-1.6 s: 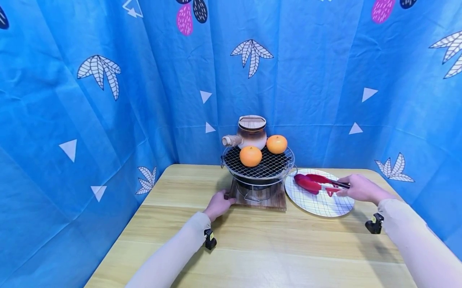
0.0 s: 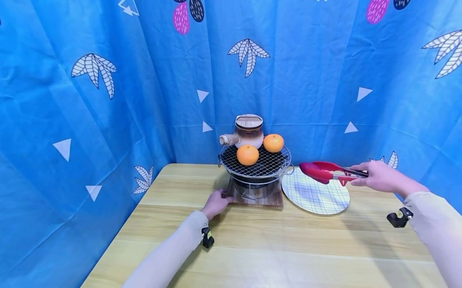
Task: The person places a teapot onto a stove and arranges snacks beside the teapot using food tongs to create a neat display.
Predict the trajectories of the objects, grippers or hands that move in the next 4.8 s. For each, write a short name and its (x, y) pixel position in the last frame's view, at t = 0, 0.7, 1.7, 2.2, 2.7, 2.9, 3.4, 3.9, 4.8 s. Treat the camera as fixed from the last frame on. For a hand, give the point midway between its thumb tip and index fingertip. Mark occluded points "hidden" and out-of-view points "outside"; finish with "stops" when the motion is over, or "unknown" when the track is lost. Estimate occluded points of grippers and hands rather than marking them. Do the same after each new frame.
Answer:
red-tipped metal food tongs: (336, 172) (341, 166) (324, 155) (305, 152) (296, 152) (294, 153) (296, 154) (307, 154) (340, 162)
purple sweet potato: (312, 170) (313, 163) (293, 153) (277, 151) (270, 152) stops
right hand: (348, 178) (354, 172) (334, 159) (317, 155) (307, 155) (305, 155) (306, 157) (317, 157) (351, 169)

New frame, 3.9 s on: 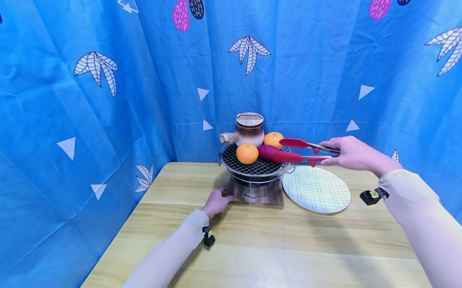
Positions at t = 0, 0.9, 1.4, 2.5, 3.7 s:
red-tipped metal food tongs: (307, 152) (341, 161) (348, 168) (361, 185) (359, 196)
right hand: (318, 156) (352, 167) (359, 175) (374, 193) (370, 204)

